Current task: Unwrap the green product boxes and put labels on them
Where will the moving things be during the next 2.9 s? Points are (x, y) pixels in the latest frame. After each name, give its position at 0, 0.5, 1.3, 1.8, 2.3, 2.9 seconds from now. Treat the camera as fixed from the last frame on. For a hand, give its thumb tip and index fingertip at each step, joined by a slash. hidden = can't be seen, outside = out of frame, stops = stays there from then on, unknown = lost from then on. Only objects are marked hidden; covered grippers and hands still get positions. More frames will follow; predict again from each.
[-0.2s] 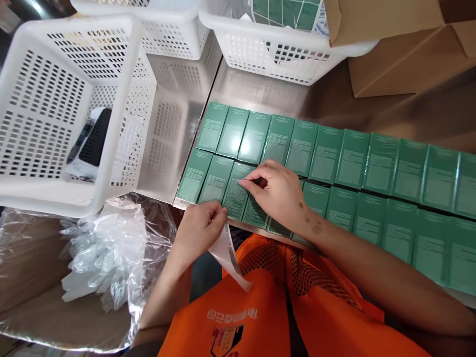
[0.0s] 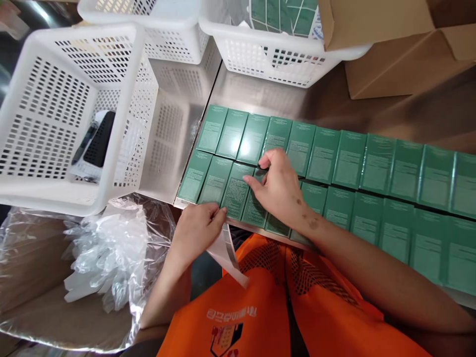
label backing sheet with green labels: (225, 254) (217, 205) (210, 219) (199, 219) (171, 240) (195, 259)
green printed label: hidden hidden (236, 220) (222, 222) (218, 200) (212, 183)
left hand: (224, 209)/(209, 227) (176, 206)/(176, 188) (183, 212)/(173, 200) (162, 204)/(165, 213) (132, 195)/(142, 204) (201, 200)/(196, 217)
right hand: (249, 177)/(257, 167) (235, 212)/(248, 192) (239, 215)/(230, 208) (234, 217)/(234, 225) (227, 189)/(234, 190) (215, 173)/(221, 175)

